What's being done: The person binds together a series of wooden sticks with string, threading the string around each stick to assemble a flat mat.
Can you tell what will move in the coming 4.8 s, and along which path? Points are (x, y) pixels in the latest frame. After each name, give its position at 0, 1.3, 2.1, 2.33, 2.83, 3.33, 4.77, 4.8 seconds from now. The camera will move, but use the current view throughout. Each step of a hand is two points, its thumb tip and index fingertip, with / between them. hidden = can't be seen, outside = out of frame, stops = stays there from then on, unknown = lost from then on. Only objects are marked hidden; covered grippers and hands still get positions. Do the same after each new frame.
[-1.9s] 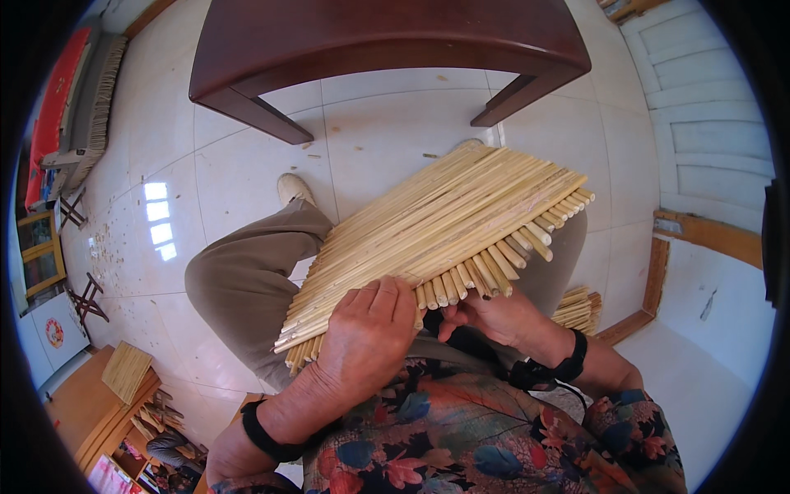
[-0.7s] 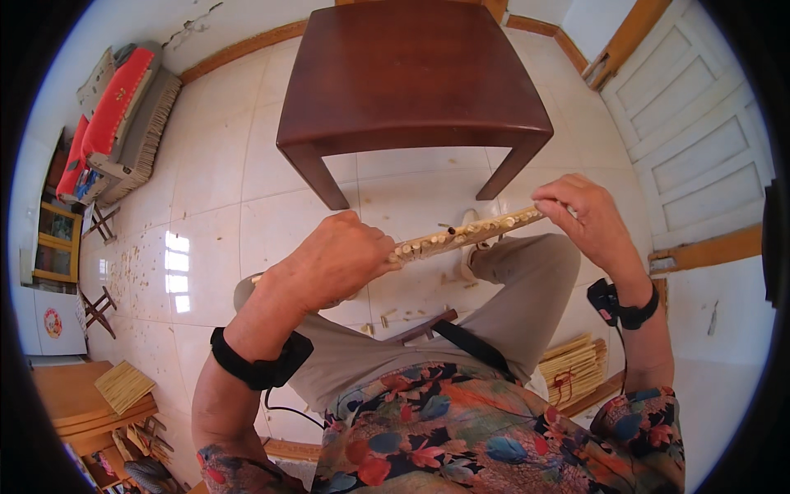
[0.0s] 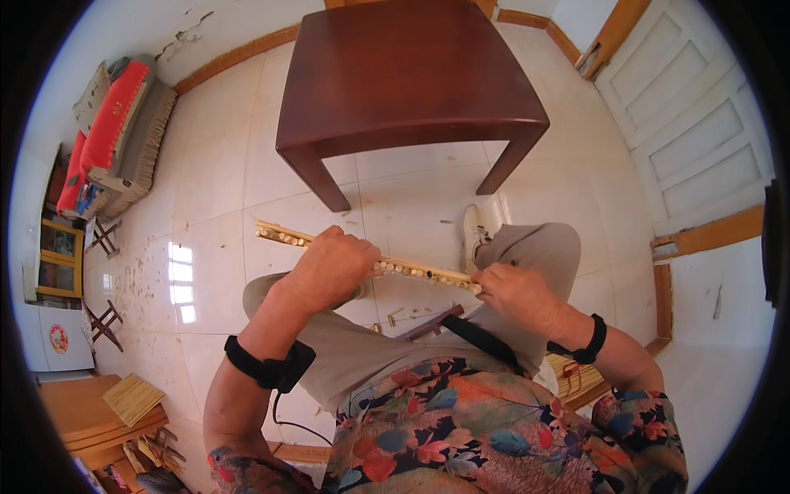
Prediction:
flat mat of wooden sticks: (377, 263) (369, 280) (367, 280) (362, 283) (388, 262) (393, 260) (366, 255) (366, 255)
needle with white string: hidden (382, 301) (351, 272) (352, 262) (433, 226) (435, 211) (383, 249) (385, 253)
left hand: (373, 271)/(364, 263) (364, 328)/(370, 301) (365, 328)/(374, 301) (365, 323)/(374, 300) (380, 241)/(379, 231) (389, 232)/(391, 218) (356, 293)/(360, 268) (354, 294)/(360, 269)
right hand: (482, 299)/(476, 278) (383, 307)/(387, 301) (351, 268)/(354, 278) (353, 258)/(357, 268) (425, 211)/(427, 218) (428, 191)/(429, 198) (371, 220)/(374, 232) (375, 224)/(378, 236)

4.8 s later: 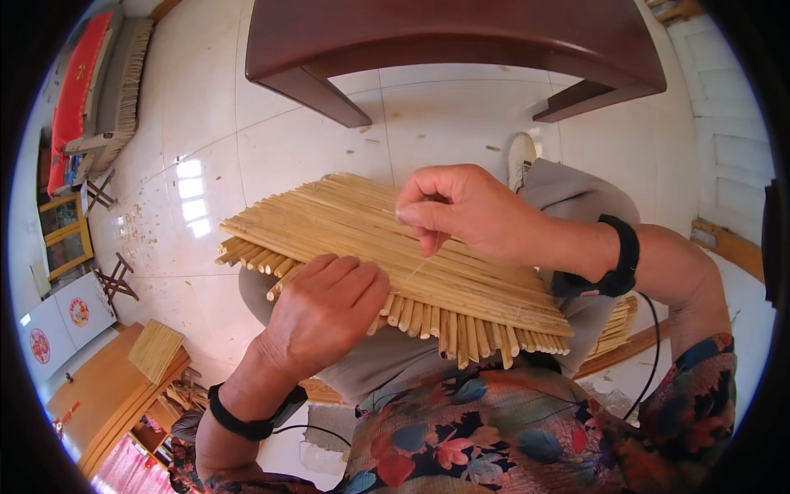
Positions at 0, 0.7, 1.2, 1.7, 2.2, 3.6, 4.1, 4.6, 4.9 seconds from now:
flat mat of wooden sticks: (389, 253) (383, 258) (378, 259) (374, 261) (369, 262) (353, 265) (352, 263) (362, 251) (398, 220)
needle with white string: (418, 264) (402, 304) (403, 318) (403, 320) (404, 318) (397, 292) (396, 293) hidden hidden
left hand: (372, 312)/(379, 281) (365, 329)/(373, 307) (369, 337)/(370, 319) (388, 355)/(373, 325) (375, 343)/(376, 323) (364, 334)/(372, 305) (366, 335)/(372, 306) (374, 295)/(373, 279) (414, 201)/(409, 183)
right hand: (403, 215)/(408, 230) (425, 307)/(417, 301) (425, 316)/(425, 314) (424, 318)/(426, 318) (428, 310)/(429, 312) (435, 281)/(429, 277) (431, 287)/(425, 284) (417, 263)/(413, 258) (459, 179)/(435, 174)

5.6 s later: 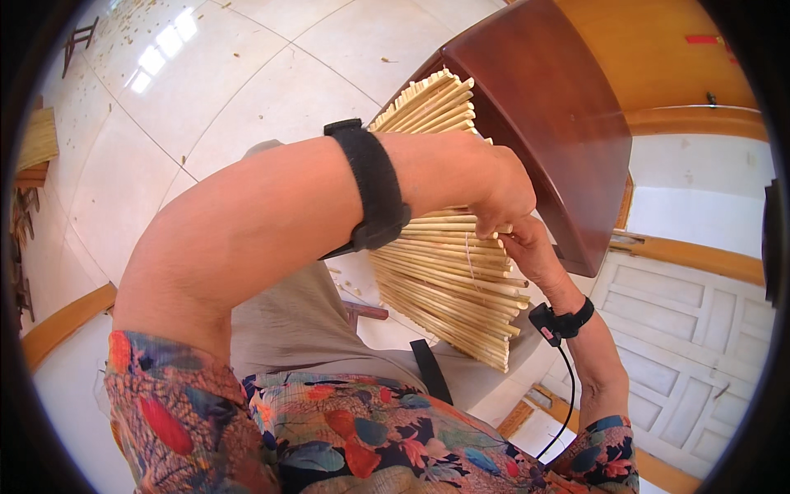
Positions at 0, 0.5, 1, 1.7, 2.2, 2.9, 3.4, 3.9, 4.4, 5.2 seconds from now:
flat mat of wooden sticks: (438, 241) (434, 238) (430, 234) (457, 245) (462, 234) (462, 225) (456, 229) (452, 226) (454, 227) (447, 231)
left hand: (478, 228)/(480, 220) (471, 234)/(471, 232) (469, 236)/(468, 234) (446, 243)/(440, 241) (433, 245)/(441, 241) (434, 252)/(443, 245) (428, 257)/(437, 248) (425, 256)/(435, 249) (435, 261)/(437, 254) (491, 220)/(493, 212)
right hand: (491, 237)/(484, 223) (493, 249)/(482, 234) (490, 228)/(481, 208) (472, 240)/(463, 234) (454, 250)/(445, 249) (469, 252)/(464, 249) (443, 263)/(436, 267) (444, 265)/(445, 258) (454, 267)/(456, 261) (505, 228)/(496, 222)

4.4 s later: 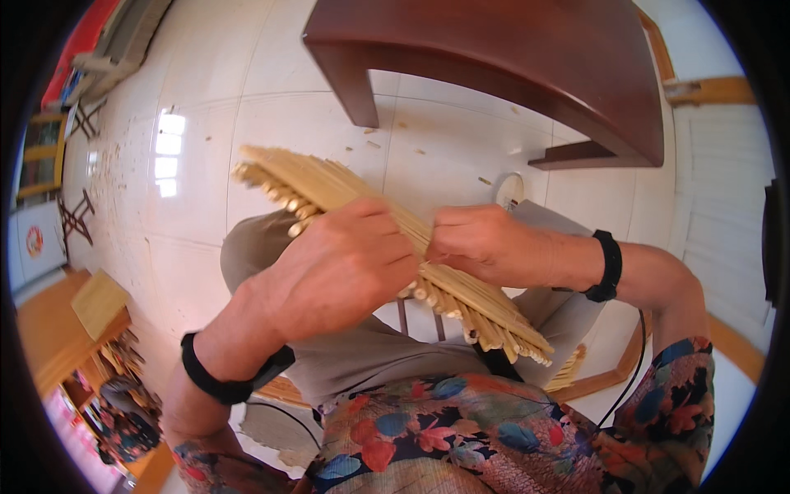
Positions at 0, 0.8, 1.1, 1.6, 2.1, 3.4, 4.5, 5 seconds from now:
flat mat of wooden sticks: (401, 235) (423, 222) (410, 218) (375, 243) (395, 240) (395, 249) (379, 251) (390, 235)
needle with white string: (423, 262) hidden hidden hidden (443, 240) (419, 248) hidden (460, 205)
left hand: (392, 286)/(388, 279) (459, 190)/(462, 175) (447, 201)/(446, 196) (388, 280)/(381, 281) (386, 284)/(380, 281) (387, 276)/(381, 274) (397, 278)/(396, 273) (397, 260)/(392, 259)
right hand: (442, 263)/(440, 257) (505, 171)/(494, 168) (479, 189)/(473, 188) (424, 260)/(423, 257) (449, 199)/(453, 201) (440, 271)/(435, 264) (432, 259)/(431, 253) (477, 229)/(478, 228)

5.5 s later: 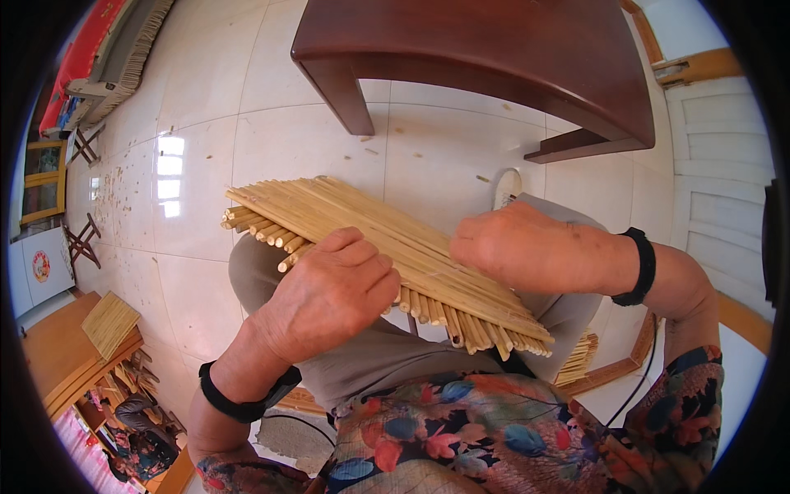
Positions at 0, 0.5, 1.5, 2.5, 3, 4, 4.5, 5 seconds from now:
flat mat of wooden sticks: (395, 251) (385, 255) (377, 249) (369, 247) (368, 247) (348, 250) stops
needle with white string: (444, 262) (413, 257) (404, 293) (408, 302) (407, 299) (393, 299) stops
left hand: (376, 298)/(379, 285) (359, 296)/(364, 279) (351, 311)/(358, 297) (356, 320)/(355, 307) (357, 319)/(357, 308) (356, 323)/(363, 305) (356, 323)/(364, 300) (356, 319)/(365, 299)
right hand: (478, 263)/(477, 254) (418, 220)/(411, 235) (424, 282)/(431, 278) (430, 293)/(422, 299) (425, 290)/(416, 297) (444, 282)/(434, 274) (434, 281)/(422, 275) (425, 282)/(419, 277)

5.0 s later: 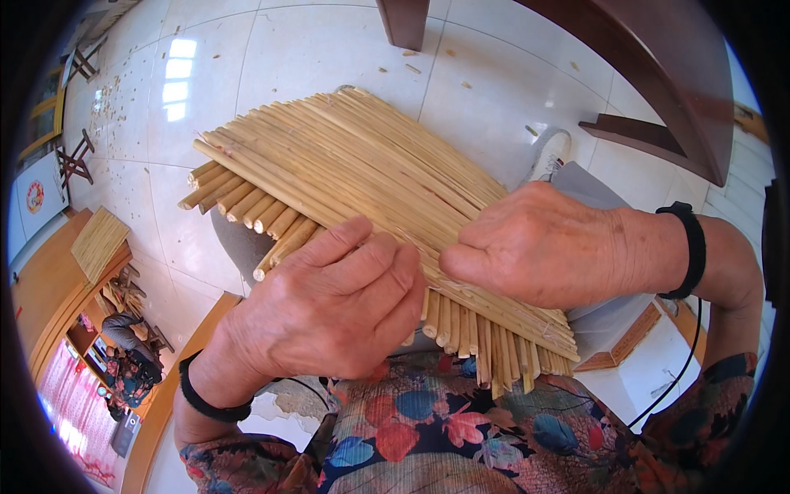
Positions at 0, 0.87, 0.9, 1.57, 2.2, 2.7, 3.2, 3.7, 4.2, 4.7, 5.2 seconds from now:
flat mat of wooden sticks: (383, 204) (435, 198) (449, 198) (473, 176) (465, 189) (462, 174) (476, 245) hidden (602, 29) (520, 62) (517, 61)
needle with white string: (438, 272) hidden hidden hidden hidden hidden (670, 198) hidden (531, 263) (393, 141) (345, 90)
left hand: (386, 300)/(405, 279) (449, 208)/(440, 187) (462, 199)/(451, 176) (530, 155)/(529, 134) (508, 181)/(489, 173) (491, 178)/(484, 175) (454, 222)/(448, 200) unknown
right hand: (484, 265)/(478, 258) (511, 193)/(497, 183) (517, 186)/(500, 174) (562, 144)/(553, 135) (549, 177)/(531, 158) (527, 184)/(506, 155) (668, 218)/(653, 144) unknown

